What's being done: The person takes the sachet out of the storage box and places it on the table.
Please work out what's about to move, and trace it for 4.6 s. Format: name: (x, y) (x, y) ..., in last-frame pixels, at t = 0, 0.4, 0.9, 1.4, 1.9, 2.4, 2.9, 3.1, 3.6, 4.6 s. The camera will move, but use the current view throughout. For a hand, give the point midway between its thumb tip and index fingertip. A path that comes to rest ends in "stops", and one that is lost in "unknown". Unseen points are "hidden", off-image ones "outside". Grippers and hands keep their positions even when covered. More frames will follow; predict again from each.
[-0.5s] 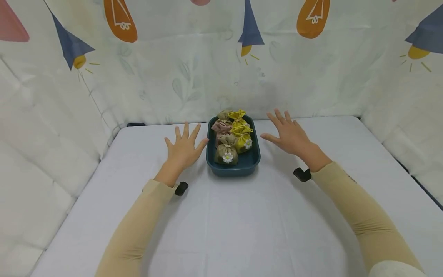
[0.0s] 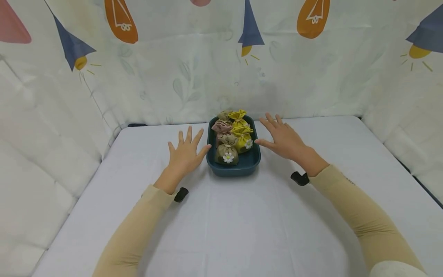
right hand: (252, 130) (247, 133) (242, 137) (237, 138) (235, 139) (233, 139) (229, 142) (229, 143) (226, 146) (222, 148)

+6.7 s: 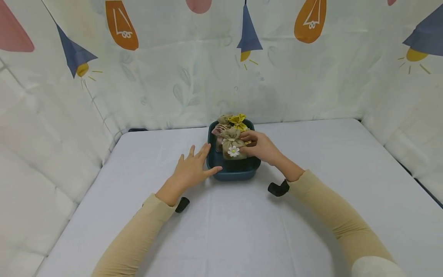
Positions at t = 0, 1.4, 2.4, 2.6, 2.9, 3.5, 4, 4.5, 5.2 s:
beige sachet with white flower: (233, 146) (259, 137) (276, 133) (278, 133) (282, 133) (289, 131) (292, 131) (296, 131) (303, 132)
right hand: (232, 143) (261, 134) (276, 131) (281, 131) (285, 131) (291, 130) (295, 130) (299, 131) (306, 133)

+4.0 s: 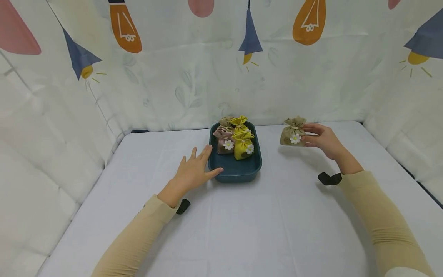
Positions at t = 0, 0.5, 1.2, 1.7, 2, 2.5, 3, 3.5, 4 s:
beige sachet with white flower: (293, 133) (297, 133) (304, 134) stops
right hand: (296, 132) (300, 133) (307, 135) (310, 134) stops

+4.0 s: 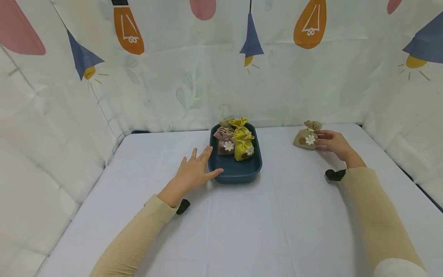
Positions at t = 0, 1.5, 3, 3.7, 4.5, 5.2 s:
right hand: (311, 136) (317, 138) (295, 140) (279, 144) (262, 143) (253, 139)

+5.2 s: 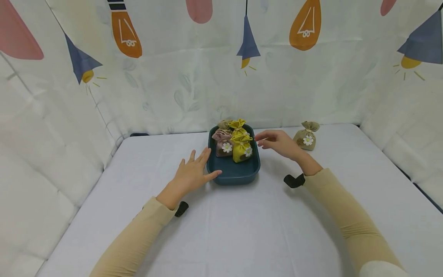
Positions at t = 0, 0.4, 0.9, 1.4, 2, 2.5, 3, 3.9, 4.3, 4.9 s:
right hand: (251, 140) (249, 136) (246, 135) (240, 138) (241, 138) (240, 139) (238, 139) (234, 136) (237, 133) (239, 127)

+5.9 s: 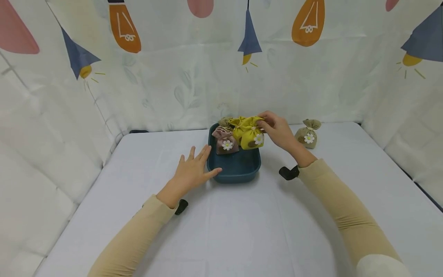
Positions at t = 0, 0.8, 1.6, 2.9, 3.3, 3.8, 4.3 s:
yellow sachet with white flower: (251, 135) (262, 134) (273, 136) (292, 136) (299, 135) (305, 137) (311, 137)
right hand: (250, 120) (261, 121) (273, 122) (294, 122) (301, 122) (308, 124) (314, 125)

